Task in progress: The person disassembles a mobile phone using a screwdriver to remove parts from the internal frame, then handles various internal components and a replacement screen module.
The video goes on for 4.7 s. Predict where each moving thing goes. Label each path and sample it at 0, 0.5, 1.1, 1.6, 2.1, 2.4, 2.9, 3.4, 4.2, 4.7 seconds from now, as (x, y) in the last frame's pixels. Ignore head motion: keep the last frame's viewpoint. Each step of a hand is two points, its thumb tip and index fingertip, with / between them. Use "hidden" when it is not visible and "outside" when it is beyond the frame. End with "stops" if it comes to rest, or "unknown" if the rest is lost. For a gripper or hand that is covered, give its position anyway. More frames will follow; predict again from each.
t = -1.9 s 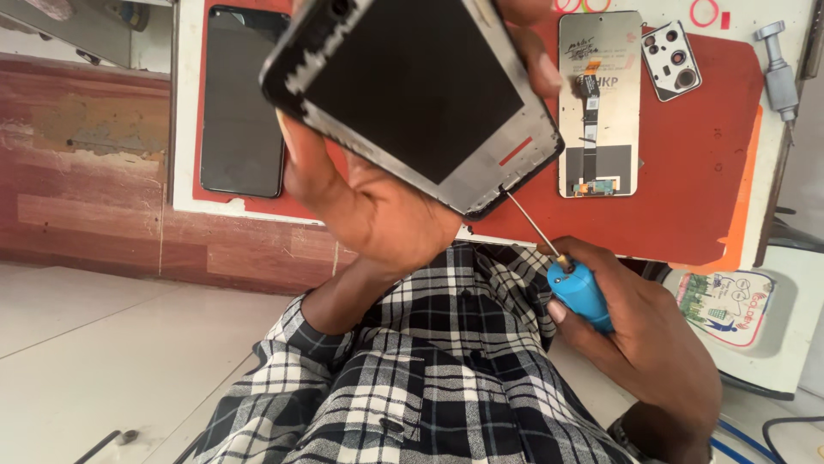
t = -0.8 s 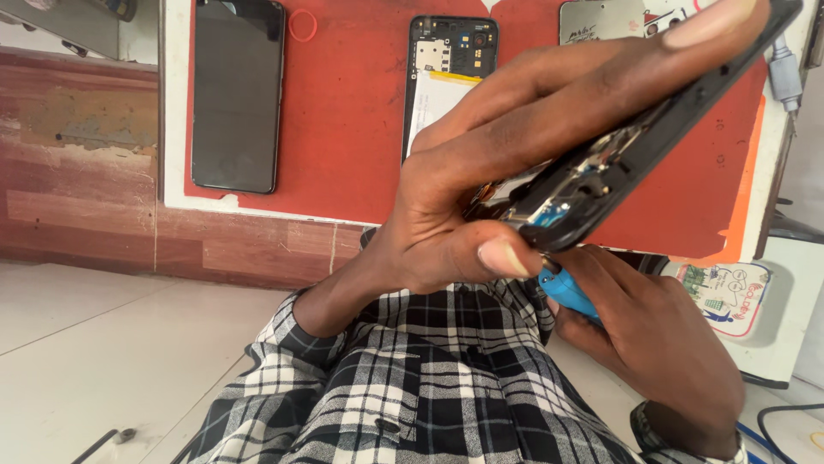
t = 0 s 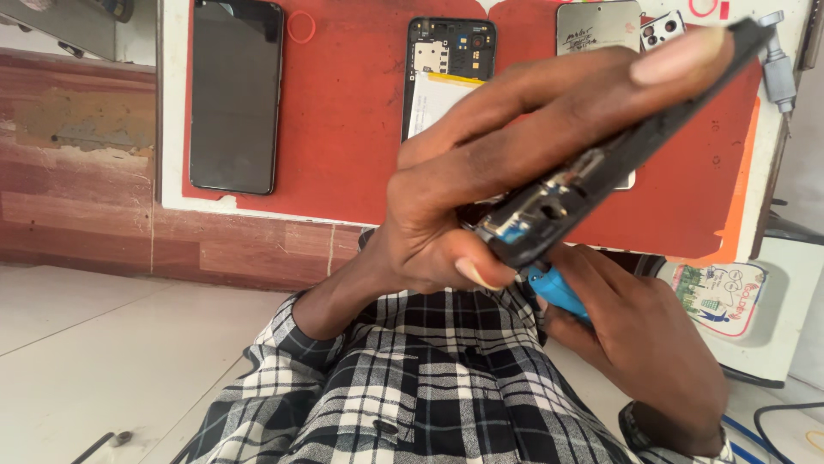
black and silver phone mid-frame: (612, 161) (600, 155) (445, 129) (475, 190) (401, 141) (368, 104) (389, 120) (390, 156) (392, 227) (392, 231)
blue electric rotary tool: (558, 291) (561, 290) (582, 270) (565, 286) (575, 297) (570, 299) (532, 298) (544, 315) (527, 308) (530, 312)
left hand: (485, 298)/(622, 109) (475, 292)/(624, 97) (356, 291)/(475, 52) (382, 322)/(480, 103) (297, 269)/(327, 53) (231, 163)/(272, 7) (246, 171)/(309, 28) (271, 243)/(279, 52) (315, 283)/(402, 153) (292, 281)/(403, 184)
right hand: (546, 315)/(547, 246) (546, 316)/(542, 226) (555, 288)/(563, 201) (540, 304)/(542, 209) (547, 316)/(545, 220) (555, 328)/(537, 233) (513, 319)/(508, 233) (517, 335)/(508, 264) (500, 328)/(491, 259) (503, 330)/(492, 260)

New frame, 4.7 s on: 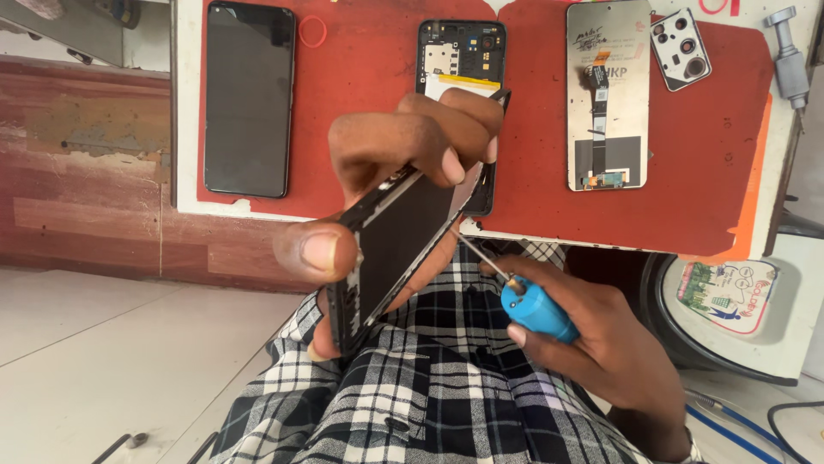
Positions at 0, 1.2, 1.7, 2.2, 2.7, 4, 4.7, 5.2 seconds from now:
black and silver phone mid-frame: (406, 232) (437, 229) (448, 229) (502, 230) (506, 228) (448, 246) (431, 200) (349, 112)
blue electric rotary tool: (538, 312) (546, 343) (557, 336) (571, 337) (578, 324) (580, 294) (600, 276) (630, 272)
left hand: (308, 282)/(416, 186) (399, 313)/(439, 217) (418, 304)/(460, 176) (384, 341)/(543, 284) (541, 292)/(558, 276) (348, 303)/(476, 210) (299, 289)/(368, 151) outside
right hand: (511, 330)/(499, 261) (513, 367)/(490, 297) (533, 362)/(508, 291) (562, 363)/(540, 290) (564, 349)/(550, 285) (563, 325)/(543, 246) (576, 303)/(570, 231) (616, 269)/(612, 200)

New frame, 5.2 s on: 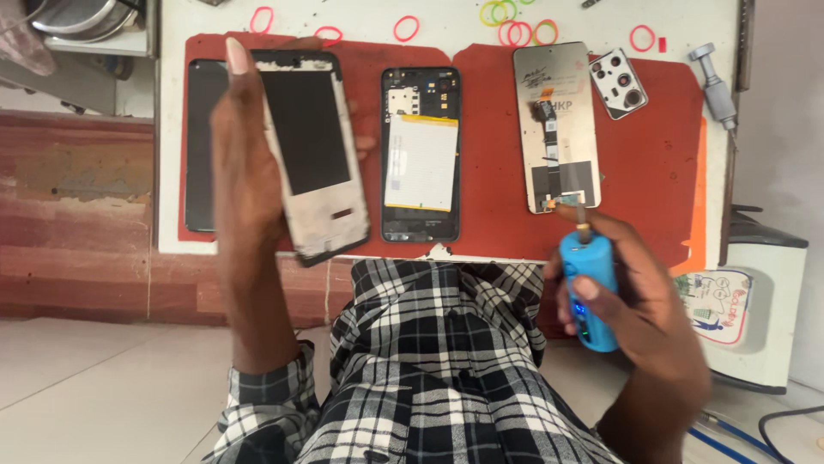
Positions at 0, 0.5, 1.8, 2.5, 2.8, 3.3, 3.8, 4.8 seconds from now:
black and silver phone mid-frame: (313, 152) (349, 147) (327, 156) (284, 160) (331, 165) stops
blue electric rotary tool: (590, 286) (534, 303) hidden hidden hidden hidden hidden hidden
replacement screen module with flex cable: (556, 128) (556, 128) (556, 128) (556, 128) (556, 128) (534, 125) (528, 130) (533, 121)
small thin metal blade: hidden hidden hidden hidden hidden hidden (591, 169) (628, 168)
left hand: (235, 47)/(323, 50) (335, 73)/(328, 52) (276, 139)/(295, 122) (261, 146)/(267, 131) (260, 150)/(268, 137) (510, 219)/(510, 191) (529, 226)/(497, 147) (489, 166)/(478, 152)
right hand: (576, 283)/(569, 218) (534, 289)/(500, 232) outside (506, 50)/(547, 10) (526, 132)/(569, 111) (532, 216)/(585, 176) (580, 196)/(607, 168) (624, 175)/(647, 156)

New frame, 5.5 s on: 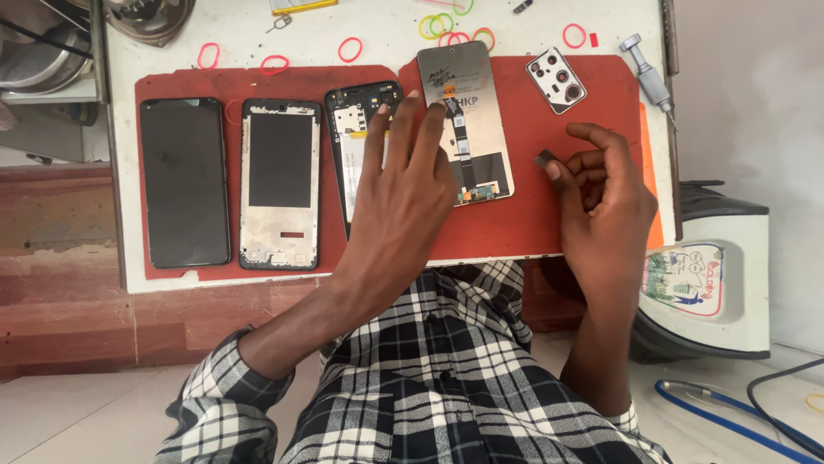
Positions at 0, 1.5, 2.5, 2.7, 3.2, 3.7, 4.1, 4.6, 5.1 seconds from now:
small thin metal blade: (546, 160) (551, 171) (535, 187) (556, 166) (519, 172) (511, 199) (521, 208) hidden hidden
left hand: (413, 181)/(411, 177) (466, 156)/(485, 123) (492, 159)/(496, 142) (508, 176)/(515, 135) (515, 195)/(516, 157) (508, 209)/(511, 182) (518, 220)/(520, 196) (520, 203)/(542, 157) (521, 207)/(534, 163)
right hand: (548, 165)/(570, 132) (558, 177)/(560, 163) (559, 181)/(569, 169) (577, 163)/(580, 149) (531, 179)/(536, 167) (521, 206)/(531, 191) (531, 212)/(540, 198) (549, 183)/(561, 177) (541, 190)/(549, 177)

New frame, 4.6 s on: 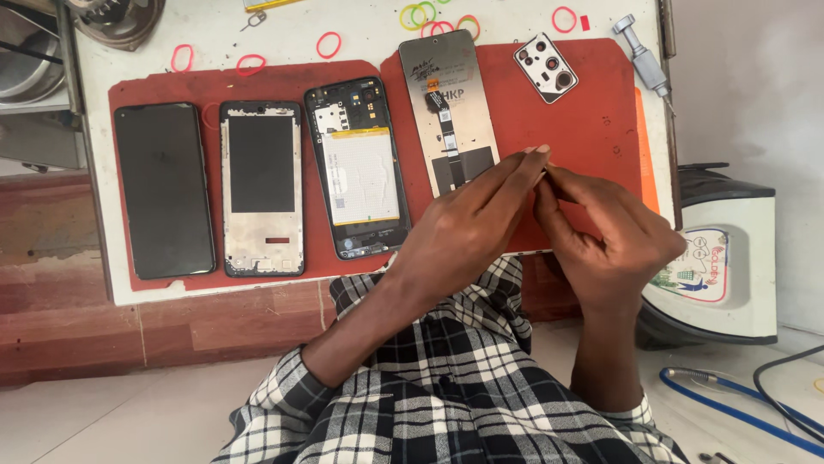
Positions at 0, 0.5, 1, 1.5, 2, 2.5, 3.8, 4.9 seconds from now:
small thin metal blade: hidden hidden hidden hidden hidden hidden (506, 185) (541, 157)
left hand: (517, 199)/(537, 151) (519, 203)/(530, 156) (523, 196)/(542, 152) (507, 209)/(538, 159) (532, 225)/(538, 178) (534, 206)/(534, 173) (474, 179)/(518, 116) (521, 175)/(524, 152)
right hand: (546, 177)/(559, 171) (538, 184)/(546, 170) (545, 183)/(550, 172) (540, 188)/(546, 178) (539, 198)/(541, 188) (538, 193)/(540, 180) (522, 198)/(533, 160) (538, 172)/(542, 152)

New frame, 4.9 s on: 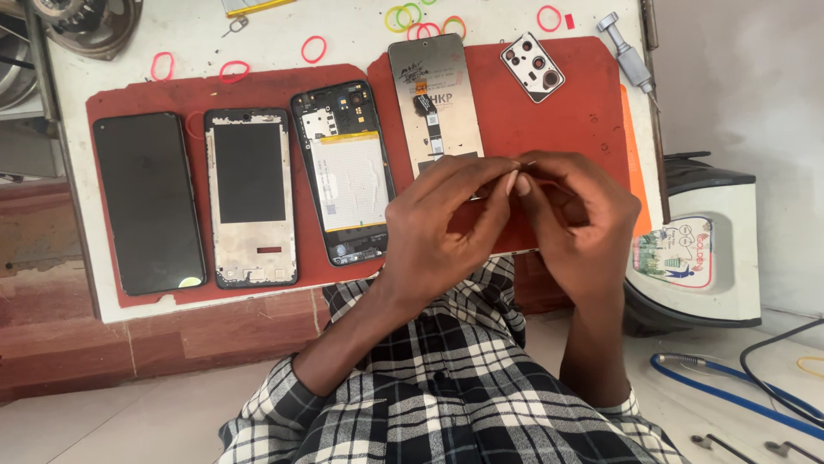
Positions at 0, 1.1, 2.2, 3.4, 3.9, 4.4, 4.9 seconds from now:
small thin metal blade: (525, 165) (537, 163) (538, 177) (534, 175) (537, 183) (528, 188) (542, 184)
left hand: (506, 184)/(508, 161) (505, 188)/(505, 165) (503, 211)/(520, 159) (495, 208)/(508, 165) (515, 221)/(524, 165) (520, 218)/(515, 172) (510, 208)/(521, 176)
right hand: (523, 179)/(526, 160) (537, 173)/(536, 182) (520, 189)/(515, 204) (517, 189)/(516, 209) (519, 196)/(523, 212) (518, 201)/(532, 216) (530, 197)/(522, 210)

